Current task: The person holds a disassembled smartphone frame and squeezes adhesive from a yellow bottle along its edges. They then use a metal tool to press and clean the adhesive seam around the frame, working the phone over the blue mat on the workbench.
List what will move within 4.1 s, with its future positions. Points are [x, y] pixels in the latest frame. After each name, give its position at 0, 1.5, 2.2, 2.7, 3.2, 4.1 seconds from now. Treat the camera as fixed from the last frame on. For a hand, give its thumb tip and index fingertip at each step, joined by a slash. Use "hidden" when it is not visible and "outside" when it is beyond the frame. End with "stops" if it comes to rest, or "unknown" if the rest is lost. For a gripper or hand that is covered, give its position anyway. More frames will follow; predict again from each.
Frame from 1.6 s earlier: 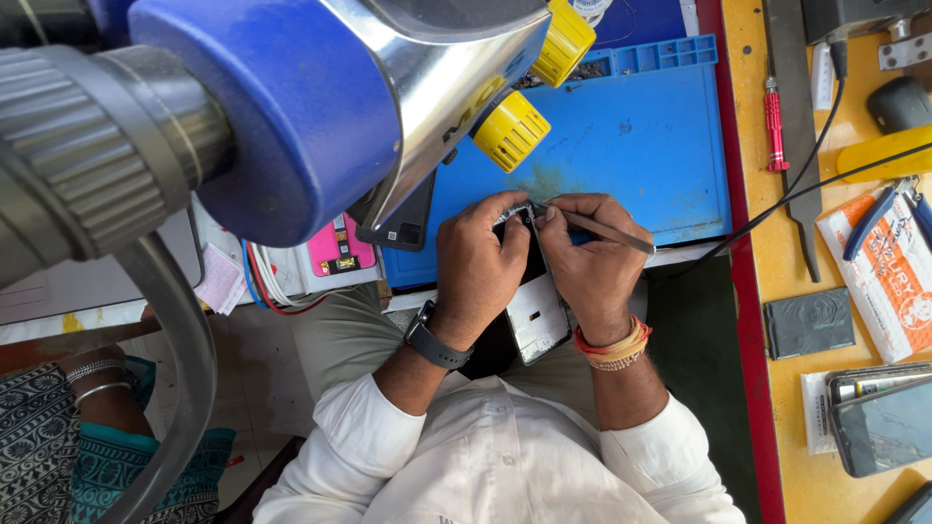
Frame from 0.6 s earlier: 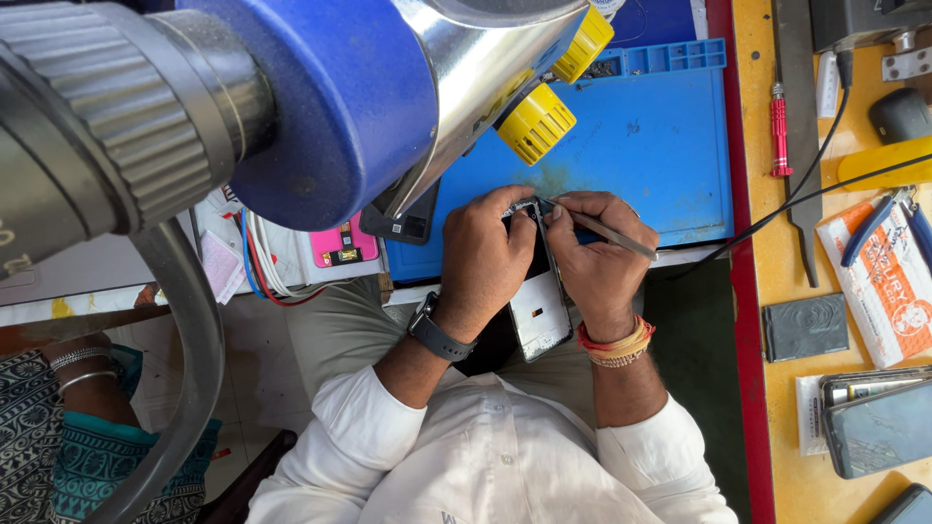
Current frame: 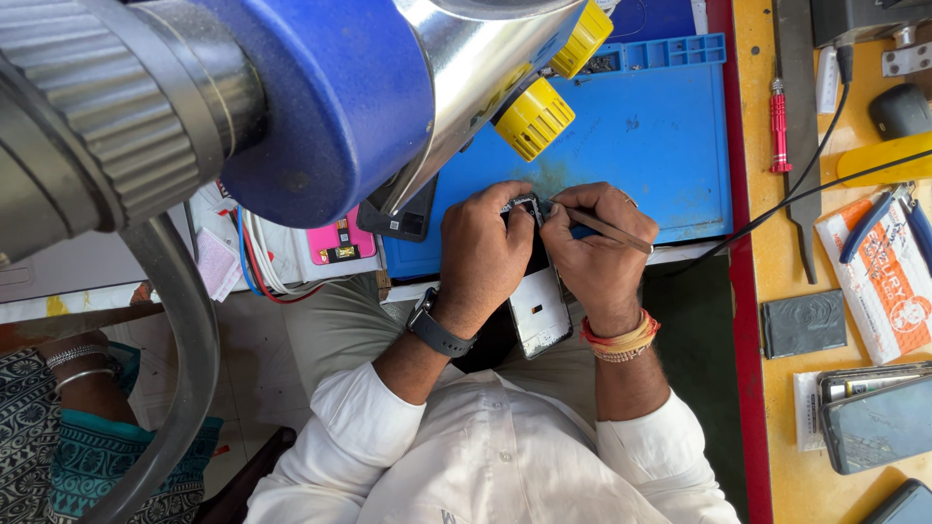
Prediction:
metal tweezers: [597, 226] [623, 214] stops
right hand: [555, 207]/[565, 202] [571, 205]/[578, 201] [571, 208]/[577, 203] stops

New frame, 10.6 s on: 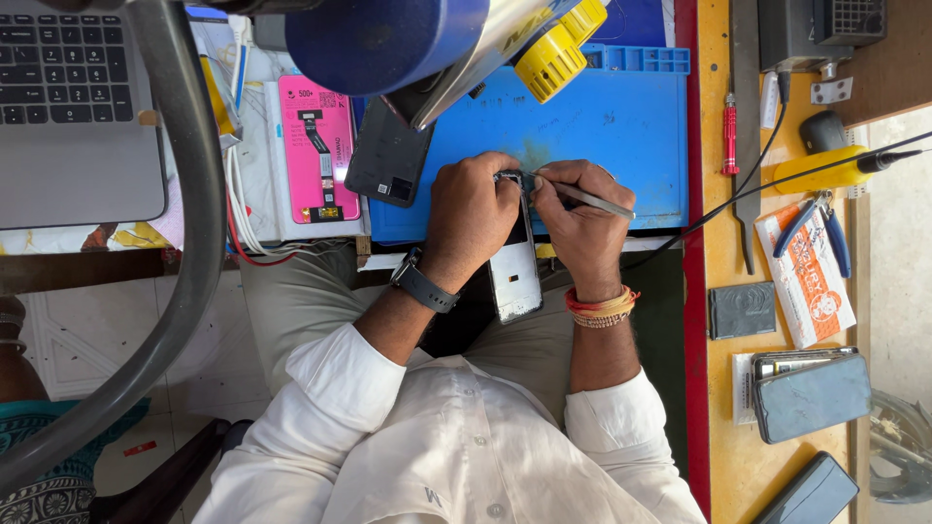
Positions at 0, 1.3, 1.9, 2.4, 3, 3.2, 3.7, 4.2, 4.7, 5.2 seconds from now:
right hand: [540, 181]/[544, 174] [541, 183]/[545, 177] [544, 189]/[549, 188] [547, 196]/[552, 194] [546, 195]/[551, 194] [545, 196]/[552, 193] [547, 201]/[553, 198] [540, 190]/[547, 187] stops

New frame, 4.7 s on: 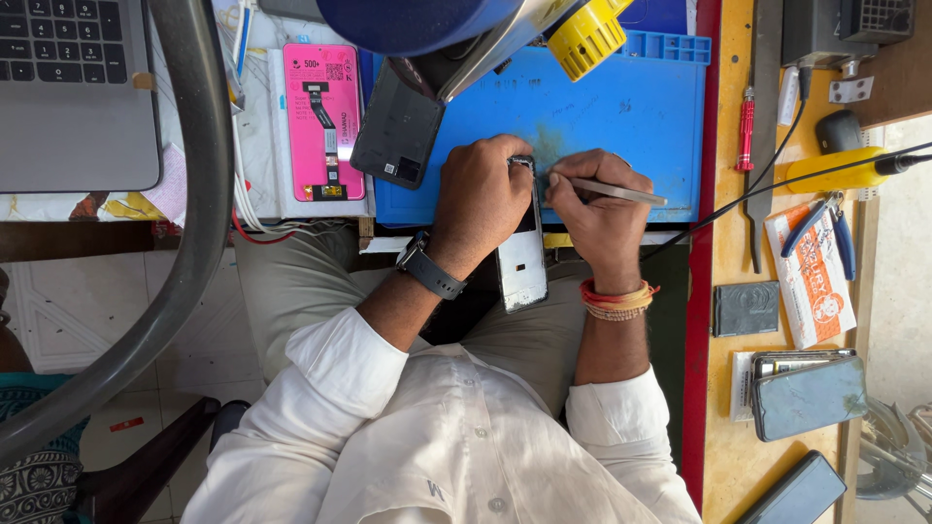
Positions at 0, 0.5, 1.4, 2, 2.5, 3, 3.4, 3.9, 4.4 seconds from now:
metal tweezers: [604, 189] [602, 187] [606, 179] [605, 173] [596, 168] [596, 172] stops
right hand: [553, 177]/[560, 174] [552, 173]/[559, 173] [556, 165]/[561, 164] [556, 168]/[561, 168] [549, 157]/[554, 157] [550, 164]/[554, 164] stops

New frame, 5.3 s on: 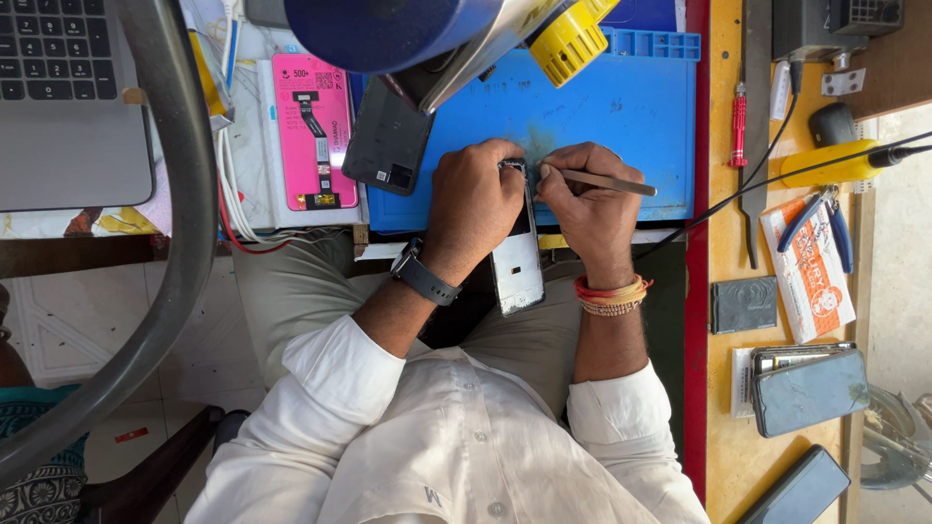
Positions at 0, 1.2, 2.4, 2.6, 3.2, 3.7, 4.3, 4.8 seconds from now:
disassembled smartphone frame: [514, 236] [513, 237] [505, 245] [511, 260] [511, 269] [518, 247] [528, 293] [479, 294]
metal tweezers: [593, 179] [591, 176] [646, 219] [598, 241] [591, 226] [590, 236] [604, 275] [521, 285]
left hand: [511, 167]/[517, 156] [511, 167]/[517, 157] [508, 178]/[521, 157] [505, 188]/[520, 164] [505, 205]/[519, 179] [517, 235]/[539, 194] [495, 274]/[524, 236] [457, 222]/[468, 189]
right hand: [545, 167]/[550, 168] [545, 169]/[548, 167] [612, 198]/[592, 197] [549, 220]/[550, 212] [564, 176]/[559, 200] [545, 207]/[538, 193] [531, 259]/[540, 254] [525, 271]/[497, 226]

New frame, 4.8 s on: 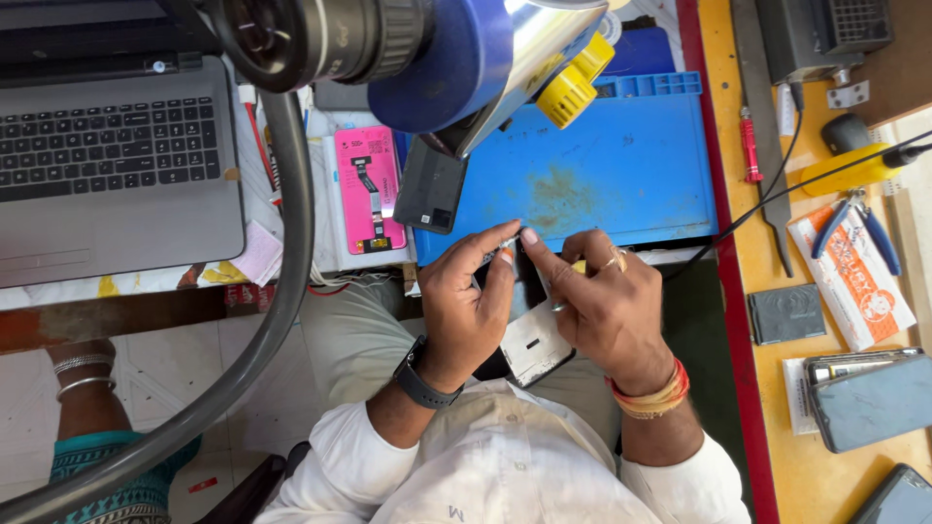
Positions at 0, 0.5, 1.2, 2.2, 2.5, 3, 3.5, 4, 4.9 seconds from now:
disassembled smartphone frame: [527, 309] [513, 278] [549, 249] [541, 237] stops
metal tweezers: [565, 298] [605, 301] [640, 212] [673, 212] [669, 243] [562, 267] [559, 267] [565, 261] [567, 267]
left hand: [503, 246]/[510, 217] [485, 231]/[490, 199] [498, 258]/[489, 215] [506, 251]/[500, 226] stops
right hand: [567, 287]/[538, 247] [552, 288]/[578, 274] [600, 204]/[599, 197] [650, 193]/[651, 203] [610, 223]/[619, 219] [518, 253]/[529, 249] [515, 253]/[526, 250] [522, 246]/[534, 242] [524, 243]/[536, 244]

